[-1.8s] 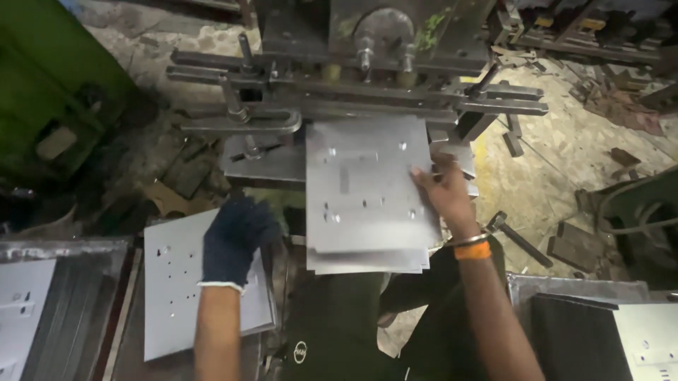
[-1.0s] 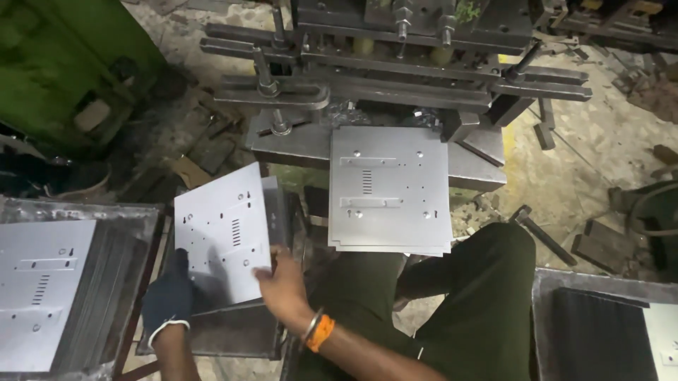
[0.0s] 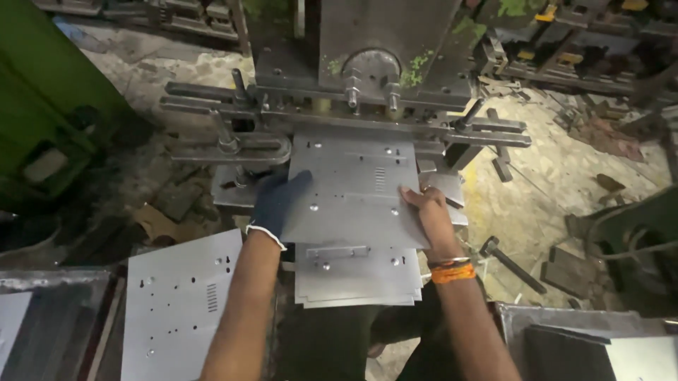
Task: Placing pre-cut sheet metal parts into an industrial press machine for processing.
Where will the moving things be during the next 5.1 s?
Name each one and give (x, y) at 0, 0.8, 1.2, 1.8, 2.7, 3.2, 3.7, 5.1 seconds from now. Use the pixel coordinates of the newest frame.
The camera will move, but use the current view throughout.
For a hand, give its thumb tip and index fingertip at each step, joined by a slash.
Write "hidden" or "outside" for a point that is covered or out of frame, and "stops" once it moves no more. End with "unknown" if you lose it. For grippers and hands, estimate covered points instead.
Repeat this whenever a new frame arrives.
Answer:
perforated metal sheet: (356, 188) (335, 251) (358, 241) (354, 185) (346, 232) (332, 281) stops
perforated metal sheet: (182, 305) (182, 305) (182, 305) (182, 305) (182, 305) (188, 311) (206, 318) (349, 195)
left hand: (307, 176)/(310, 175) (311, 244)/(317, 231) (323, 251)/(335, 236) (302, 177)/(307, 168) (174, 273)/(190, 261) (140, 323)/(129, 347) (165, 336)/(160, 334) (300, 189)/(308, 183)
right hand: (405, 189)/(403, 194) (357, 227)/(355, 200) (395, 231)/(417, 204) (411, 181)/(412, 176) (407, 212)/(416, 188) (213, 354)/(229, 325) (276, 336)/(280, 315) (389, 190)/(413, 191)

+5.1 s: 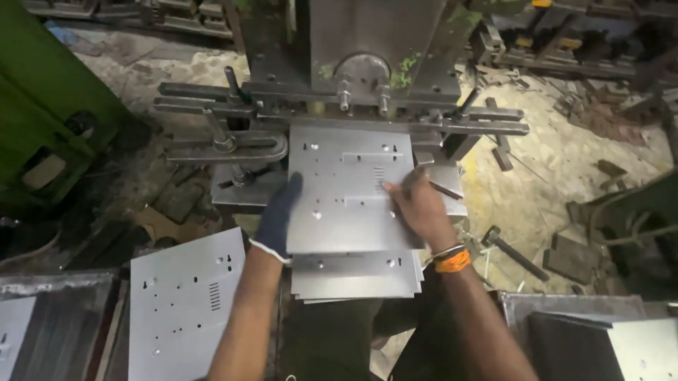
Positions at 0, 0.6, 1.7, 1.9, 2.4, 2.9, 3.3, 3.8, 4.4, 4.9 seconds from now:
perforated metal sheet: (353, 190) (355, 243) (341, 188) (337, 193) (331, 269) stops
perforated metal sheet: (188, 304) (188, 304) (188, 304) (188, 304) (188, 304) (186, 307) (177, 307) (207, 307) (352, 187) (347, 190)
left hand: (304, 186)/(312, 179) (322, 265)/(332, 239) (297, 181)/(304, 179) (292, 182)/(297, 177) (198, 276)/(187, 266) (139, 325)/(138, 357) (138, 325)/(134, 354) (165, 332)/(148, 326) (305, 185)/(310, 186) (296, 180)/(303, 175)
right hand: (392, 185)/(416, 186) (372, 235)/(392, 204) (408, 180)/(406, 177) (407, 181)/(407, 174) (357, 239)/(354, 219) (196, 361)/(230, 318) (196, 360)/(207, 341) (268, 333)/(275, 310) (407, 190)/(405, 190) (391, 187)/(402, 185)

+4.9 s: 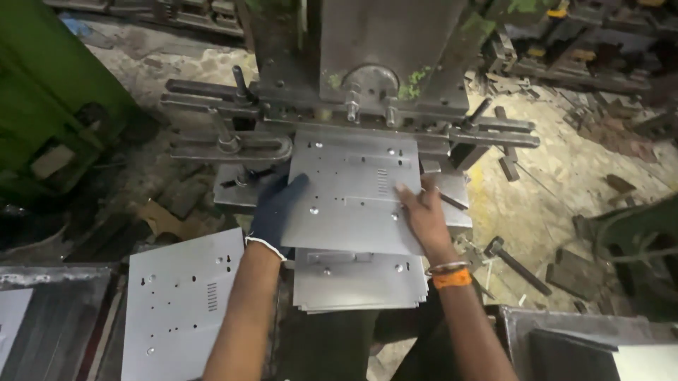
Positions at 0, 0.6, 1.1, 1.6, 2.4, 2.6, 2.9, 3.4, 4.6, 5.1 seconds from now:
perforated metal sheet: (354, 190) (362, 263) (364, 190) (356, 188) (358, 249) (355, 285) stops
perforated metal sheet: (184, 304) (184, 304) (184, 304) (184, 304) (184, 304) (197, 318) (195, 308) (218, 304) (360, 190) (354, 193)
left hand: (302, 180)/(309, 175) (316, 262)/(331, 251) (318, 186)/(323, 181) (309, 177)/(312, 170) (250, 226)/(242, 213) (184, 295)/(154, 289) (161, 331)/(134, 341) (169, 329)/(158, 323) (308, 179)/(312, 179) (300, 182)/(309, 181)
right hand: (399, 188)/(410, 185) (346, 245)/(355, 202) (417, 178)/(415, 189) (407, 173)/(413, 187) (404, 199)/(421, 185) (286, 286)/(285, 271) (215, 355)/(228, 327) (286, 332)/(291, 303) (409, 182)/(416, 193) (394, 185)/(415, 179)

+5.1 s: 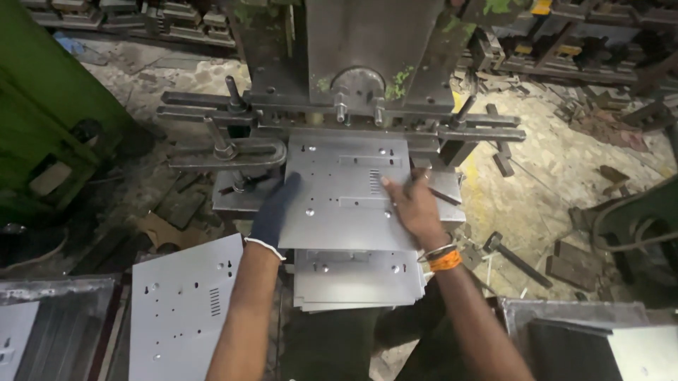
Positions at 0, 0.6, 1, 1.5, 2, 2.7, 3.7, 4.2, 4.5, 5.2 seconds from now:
perforated metal sheet: (349, 190) (365, 242) (359, 183) (352, 186) (350, 184) (362, 267) stops
perforated metal sheet: (186, 309) (186, 309) (186, 309) (186, 309) (186, 309) (193, 306) (346, 218) (351, 192) (349, 186) (347, 235)
left hand: (296, 180)/(305, 180) (331, 261)/(337, 240) (311, 188)/(317, 180) (299, 182)/(302, 182) (259, 196)/(273, 195) (135, 329)/(117, 343) (301, 233)/(294, 204) (303, 189)/(306, 185) (302, 184)/(305, 179) (322, 252)/(329, 236)
right hand: (387, 182)/(407, 176) (359, 240)/(371, 202) (413, 185)/(412, 185) (401, 183)/(410, 198) (402, 182)/(409, 185) (243, 326)/(252, 302) (401, 221)/(401, 218) (398, 186)/(403, 197) (387, 182)/(400, 184) (376, 228)/(395, 198)

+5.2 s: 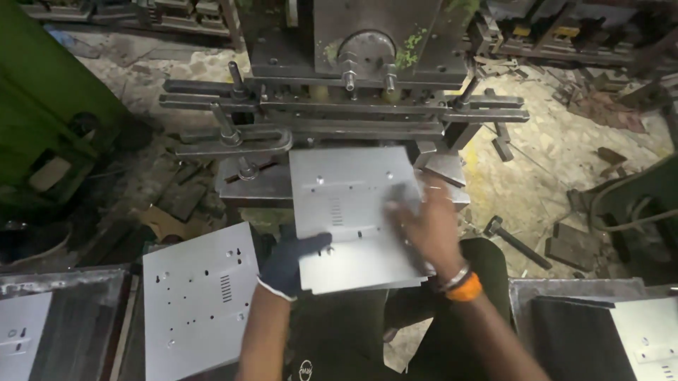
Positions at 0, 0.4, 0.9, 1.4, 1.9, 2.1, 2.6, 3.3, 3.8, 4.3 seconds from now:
perforated metal sheet: (357, 217) (363, 169) (357, 168) (358, 171) (354, 264) stops
perforated metal sheet: (200, 297) (200, 297) (200, 297) (200, 297) (201, 295) (194, 295) (188, 288) (268, 253) (349, 176) (340, 176)
left hand: (329, 237)/(336, 221) (315, 160)/(322, 154) (249, 208)/(258, 201) (161, 280)/(166, 270) (156, 313)/(138, 331) (150, 312)/(148, 333) (154, 305)/(150, 330) (219, 295)/(213, 266) (296, 176)/(299, 170) (284, 177)/(288, 166)
right hand: (384, 211)/(403, 180) (415, 157)/(414, 152) (406, 153)/(408, 154) (411, 165)/(416, 167) (249, 312)/(256, 286) (218, 332)/(235, 304) (223, 323)/(231, 311) (337, 279)/(348, 255) (398, 173)/(398, 180) (385, 173)/(397, 178)

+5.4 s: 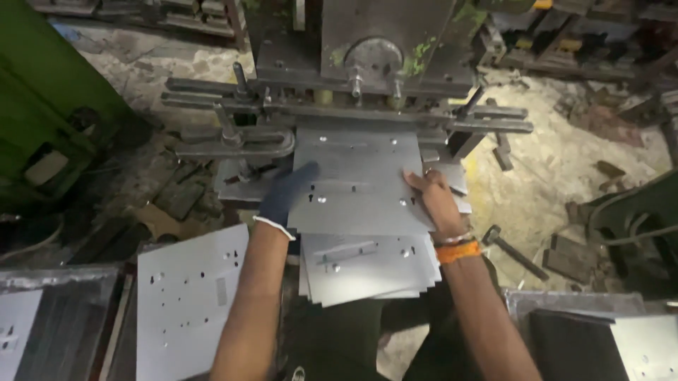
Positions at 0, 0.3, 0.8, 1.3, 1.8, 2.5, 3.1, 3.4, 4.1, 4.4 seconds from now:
perforated metal sheet: (360, 177) (353, 169) (345, 170) (349, 249) stops
perforated metal sheet: (192, 300) (192, 300) (192, 300) (192, 300) (176, 300) (310, 259) (352, 168) (349, 164) (364, 228) (364, 181)
left hand: (313, 165)/(319, 163) (280, 176)/(290, 169) (245, 223)/(257, 216) (176, 267)/(184, 261) (139, 312)/(132, 338) (273, 266)/(278, 249) (306, 159)/(308, 157) (302, 156)/(307, 155) (330, 246)/(334, 221) (322, 185)/(332, 176)
right hand: (408, 169)/(413, 182) (404, 167)/(413, 183) (399, 167)/(407, 178) (403, 211)/(410, 184) (210, 345)/(233, 314) (380, 257)/(382, 243) (403, 165)/(415, 180) (391, 163)/(403, 166) (355, 220)/(369, 177) (414, 184)/(417, 178)

